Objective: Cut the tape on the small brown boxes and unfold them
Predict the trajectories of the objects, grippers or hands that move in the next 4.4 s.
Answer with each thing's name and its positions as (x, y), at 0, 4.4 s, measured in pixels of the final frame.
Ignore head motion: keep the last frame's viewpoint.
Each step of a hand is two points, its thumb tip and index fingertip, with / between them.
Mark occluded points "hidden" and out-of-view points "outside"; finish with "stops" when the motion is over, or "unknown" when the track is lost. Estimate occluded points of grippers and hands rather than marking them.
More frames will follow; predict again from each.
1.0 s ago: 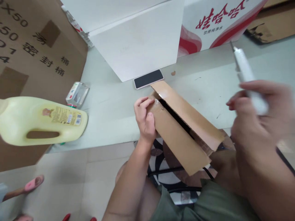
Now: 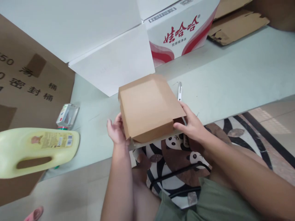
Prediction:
left hand: (110, 117)/(126, 112) (108, 118)/(122, 117)

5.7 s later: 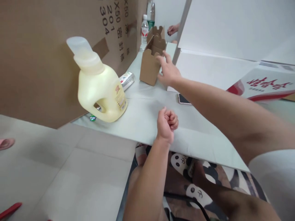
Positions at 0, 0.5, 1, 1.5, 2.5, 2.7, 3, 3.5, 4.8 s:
white utility knife: (257, 129) (257, 129) (257, 129) (257, 129) (257, 129) (257, 129) (257, 129) (257, 129) (244, 133)
small brown cardboard box: (153, 58) (158, 61) (220, 135) (216, 135) (209, 138) (197, 118) (212, 121) (221, 130) (202, 145)
left hand: (165, 107)/(169, 121) (158, 107)/(162, 121) (186, 113)/(188, 104) (202, 111)/(196, 116) (197, 113)/(199, 109) (181, 106)/(182, 102) (197, 111)/(197, 119) (210, 133)/(205, 130) (210, 121)/(212, 113)
right hand: (160, 76)/(156, 60) (169, 75)/(164, 74) (275, 157)/(269, 152) (269, 152)/outside (281, 151)/(263, 138) (258, 151)/(235, 138) (251, 161)/(260, 136) (272, 156)/(256, 135) (244, 140)/(239, 135)

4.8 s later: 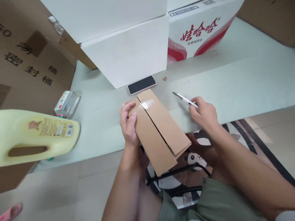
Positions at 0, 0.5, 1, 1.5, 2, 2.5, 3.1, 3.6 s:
white utility knife: (187, 101) (182, 116) (175, 119) (174, 121) (179, 124) (190, 128) (194, 93) (202, 86)
small brown cardboard box: (159, 131) (168, 128) (165, 130) (163, 129) (164, 129) (167, 129) (153, 108) (155, 104)
left hand: (133, 114)/(134, 105) (140, 114)/(141, 105) (140, 115)/(140, 106) (139, 115)/(141, 107) (140, 114)/(140, 106) (138, 115)/(138, 106) (125, 108)/(124, 105) (125, 110)/(126, 100)
right hand: (191, 107)/(188, 103) (186, 125)/(175, 119) (181, 127)/(167, 124) (180, 131)/(167, 130) (187, 134)/(174, 135) (200, 137)/(189, 135) (188, 106)/(186, 102) (180, 119)/(181, 101)

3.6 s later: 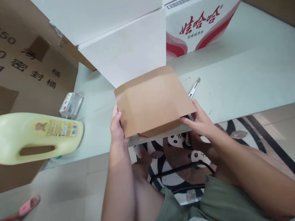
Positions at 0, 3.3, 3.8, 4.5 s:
small brown cardboard box: (153, 103) (161, 106) (182, 86) (184, 42)
left hand: (123, 110)/(124, 100) (123, 108)/(123, 106) (111, 112)/(122, 109) (115, 111)/(125, 113)

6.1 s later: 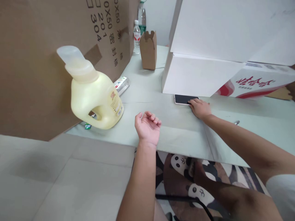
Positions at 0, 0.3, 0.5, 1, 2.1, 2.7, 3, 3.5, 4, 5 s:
small brown cardboard box: (148, 51) (148, 51) (148, 51) (148, 51) (146, 61) (201, 132) (185, 127) (193, 132) (197, 135) (192, 115)
left hand: (142, 112)/(149, 116) (147, 111)/(153, 116) (146, 112)/(153, 116) (151, 116)/(149, 116) (150, 117)/(145, 119) (172, 116)/(174, 110) (177, 114)/(181, 120) (198, 121)/(194, 124) (219, 127)/(201, 114) (192, 118)/(192, 121)
right hand: (189, 104)/(187, 102) (183, 109)/(180, 105) (165, 116)/(161, 111) (154, 111)/(151, 108) (148, 70)/(144, 66) (250, 146)/(253, 137) (234, 147)/(231, 134) (260, 152)/(291, 143) outside/(285, 150) outside/(272, 131)

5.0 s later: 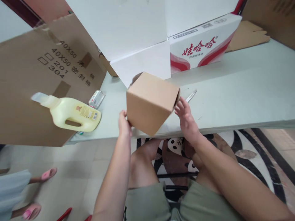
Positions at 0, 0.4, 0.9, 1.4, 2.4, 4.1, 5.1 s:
small brown cardboard box: (151, 103) (162, 111) (174, 123) (176, 120) (178, 113) (178, 110) (173, 107)
left hand: (123, 109)/(132, 110) (158, 123)/(158, 123) (170, 105)/(172, 97) (172, 102)/(171, 95) (166, 98)/(161, 91) (144, 110)/(142, 113) (141, 123)/(138, 122)
right hand: (185, 114)/(177, 98) (179, 115)/(175, 112) (185, 104)/(185, 99) (191, 107)/(190, 100) (181, 94)/(176, 96) (191, 100)/(191, 111) (187, 102)/(183, 106)

